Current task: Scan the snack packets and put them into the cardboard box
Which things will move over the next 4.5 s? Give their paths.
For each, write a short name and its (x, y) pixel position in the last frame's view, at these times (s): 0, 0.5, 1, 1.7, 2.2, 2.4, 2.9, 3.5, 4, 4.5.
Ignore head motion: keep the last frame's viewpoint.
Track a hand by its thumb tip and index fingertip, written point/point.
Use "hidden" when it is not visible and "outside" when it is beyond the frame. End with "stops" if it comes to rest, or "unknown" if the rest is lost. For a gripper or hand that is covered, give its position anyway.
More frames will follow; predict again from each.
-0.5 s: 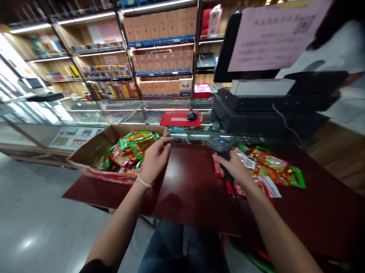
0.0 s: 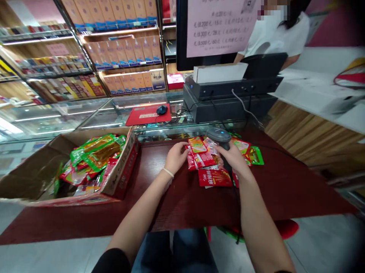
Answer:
black handheld barcode scanner: (220, 138) (223, 138) (209, 142) (192, 154) (195, 150) (196, 148) (194, 153) (176, 156) (220, 164) (272, 180)
small orange snack packet with red edges: (197, 145) (196, 147) (161, 148) (159, 146) (161, 146) (164, 148) (144, 153) (42, 188) hidden hidden
red snack packet with white stripe: (214, 177) (214, 177) (214, 177) (214, 177) (214, 177) (214, 177) (214, 177) (214, 177) (214, 177) (226, 176)
left hand: (188, 151)/(190, 145) (199, 153)/(199, 148) (156, 149)/(158, 146) (161, 153)/(158, 150) (162, 153)/(160, 150) (163, 153)/(161, 151) (136, 158)/(139, 150) (48, 177)/(53, 167) (140, 169)/(145, 161) (222, 185)/(223, 177)
right hand: (213, 145)/(220, 145) (215, 144)/(221, 145) (201, 148)/(208, 149) (186, 162)/(190, 162) (190, 158)/(194, 154) (191, 155)/(196, 155) (184, 162)/(193, 166) (166, 168)/(177, 167) (211, 174)/(220, 175) (260, 187)/(266, 189)

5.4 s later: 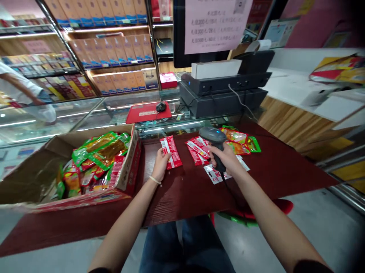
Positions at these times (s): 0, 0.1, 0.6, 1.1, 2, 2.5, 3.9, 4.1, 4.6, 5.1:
black handheld barcode scanner: (214, 139) (201, 138) (191, 148) (192, 149) (196, 142) (178, 152) (259, 163) (259, 162) (239, 150) (188, 139)
red snack packet with white stripe: (171, 152) (166, 154) (167, 152) (167, 153) (151, 150) (31, 182) hidden hidden hidden hidden
white snack packet with dark window: (226, 169) (226, 169) (226, 169) (226, 169) (226, 169) (226, 169) (230, 167) (230, 167) (201, 167) (160, 156)
left hand: (171, 152)/(167, 149) (170, 154)/(163, 149) (167, 156)/(168, 153) (167, 156)/(168, 155) (152, 159)/(154, 151) (29, 190)/(41, 174) (232, 181)/(224, 166) (228, 176)/(225, 172) (196, 173)/(199, 169) (161, 161)/(160, 156)
right hand: (208, 146)/(212, 147) (196, 145)/(202, 146) (189, 155)/(191, 148) (189, 157)/(194, 157) (190, 151)/(198, 155) (172, 162)/(181, 166) (253, 170)/(257, 172) (252, 168)/(257, 171) (232, 159)/(237, 159) (184, 148)/(189, 147)

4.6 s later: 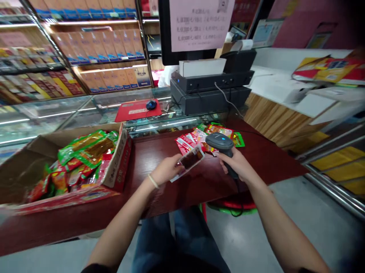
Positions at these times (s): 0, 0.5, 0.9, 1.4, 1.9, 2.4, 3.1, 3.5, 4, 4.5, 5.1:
black handheld barcode scanner: (221, 144) (175, 135) (174, 147) (176, 143) (172, 136) (141, 140) (178, 132) (207, 127) (214, 127) (214, 127) (191, 141)
white snack packet with dark window: (188, 162) (150, 153) (153, 152) (153, 151) (107, 143) (12, 183) hidden hidden hidden hidden hidden
red snack packet with white stripe: (183, 145) (183, 145) (183, 145) (183, 145) (183, 145) (183, 145) (183, 145) (183, 145) (188, 151) (184, 145) (156, 142)
left hand: (183, 168)/(186, 164) (150, 158)/(150, 153) (151, 157)/(152, 156) (150, 158)/(151, 155) (95, 159)/(97, 147) (16, 181)/(12, 166) (115, 149)/(117, 143) (174, 143)/(175, 140) (189, 145)/(195, 141) (186, 139)/(182, 141) (160, 144)/(156, 143)
right hand: (215, 153)/(220, 152) (171, 144)/(176, 143) (171, 156)/(172, 150) (171, 152)/(176, 150) (166, 147)/(175, 154) (133, 153)/(146, 154) (172, 140)/(180, 140) (202, 133)/(206, 135) (210, 132)/(213, 134) (210, 132)/(212, 134) (187, 148)/(190, 144)

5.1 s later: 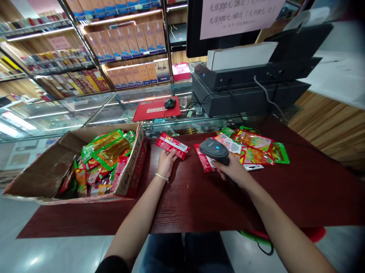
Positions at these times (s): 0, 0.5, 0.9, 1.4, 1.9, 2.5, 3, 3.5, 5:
black handheld barcode scanner: (216, 151) (211, 158) (213, 154) (218, 148) (184, 151) (173, 149) (215, 139) (234, 137) (207, 153)
red snack packet with white stripe: (173, 146) (173, 146) (173, 145) (174, 141) (85, 141) (68, 170) (67, 175) stops
red snack packet with white stripe: (204, 158) (204, 158) (204, 158) (204, 158) (204, 158) (204, 158) (204, 158) (205, 156) (169, 148)
left hand: (177, 150)/(173, 148) (177, 150)/(173, 149) (177, 149)/(173, 147) (173, 147)/(168, 146) (53, 156)/(56, 146) (42, 163)/(46, 157) (157, 149)/(158, 142) (207, 156)/(199, 157) (173, 150)/(171, 150)
right hand: (211, 161)/(214, 154) (207, 169)/(207, 164) (209, 165)/(210, 159) (210, 157)/(217, 159) (175, 164)/(187, 173) (165, 164)/(176, 164) (208, 148)/(214, 147) (229, 144)/(232, 145) (204, 163)/(205, 154)

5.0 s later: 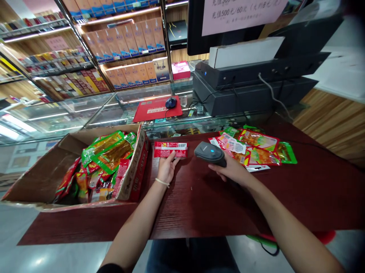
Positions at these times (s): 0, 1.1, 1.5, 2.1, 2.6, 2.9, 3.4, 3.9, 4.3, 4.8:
black handheld barcode scanner: (211, 154) (222, 143) (191, 145) (194, 146) (236, 137) (258, 133) (254, 135) (244, 139) (222, 147) (217, 153)
red snack packet with white stripe: (171, 149) (169, 144) (86, 160) (91, 172) (94, 181) stops
red snack packet with white stripe: (222, 154) (222, 154) (222, 154) (222, 154) (222, 154) (222, 154) (219, 148) (197, 154) (178, 146) (178, 146)
left hand: (176, 152)/(173, 151) (167, 151)/(164, 144) (77, 160)/(65, 148) (89, 159)/(89, 152) (183, 151)/(181, 145) (207, 153)/(206, 151) (228, 155)/(212, 148) (192, 161)/(187, 160) (173, 152)/(168, 149) (173, 151)/(169, 149)
right hand: (208, 165)/(208, 155) (213, 155)/(220, 161) (183, 159)/(193, 165) (188, 159)/(196, 158) (230, 146)/(236, 146) (249, 143)/(255, 143) (246, 143)/(252, 144) (236, 147)/(241, 149) (218, 156)/(221, 152) (212, 164)/(216, 164)

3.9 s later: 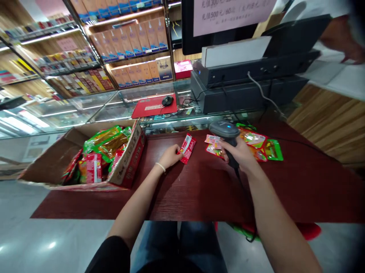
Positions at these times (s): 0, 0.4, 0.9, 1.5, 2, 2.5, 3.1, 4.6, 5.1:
black handheld barcode scanner: (226, 133) (207, 141) (202, 146) (207, 135) (156, 137) (136, 145) (192, 140) (230, 137) (187, 146)
red snack packet with white stripe: (187, 149) (171, 141) (171, 141) (176, 130) (83, 134) (67, 161) (82, 156) stops
small clear pinkish snack packet: (214, 140) (214, 140) (214, 140) (214, 140) (214, 140) (214, 140) hidden (188, 143) (163, 144)
left hand: (183, 155)/(178, 154) (164, 146)/(162, 144) (164, 145)/(162, 144) (162, 138)/(161, 136) (51, 148)/(51, 143) (67, 161)/(70, 155) (134, 147)/(138, 140) (189, 146)/(186, 144) (164, 146)/(163, 147)
right hand: (218, 141)/(224, 143) (201, 149)/(207, 146) (196, 157)/(201, 157) (196, 147)/(205, 151) (146, 153)/(161, 154) (127, 159)/(143, 155) (184, 151)/(194, 151) (223, 146)/(227, 148) (182, 153)/(187, 149)

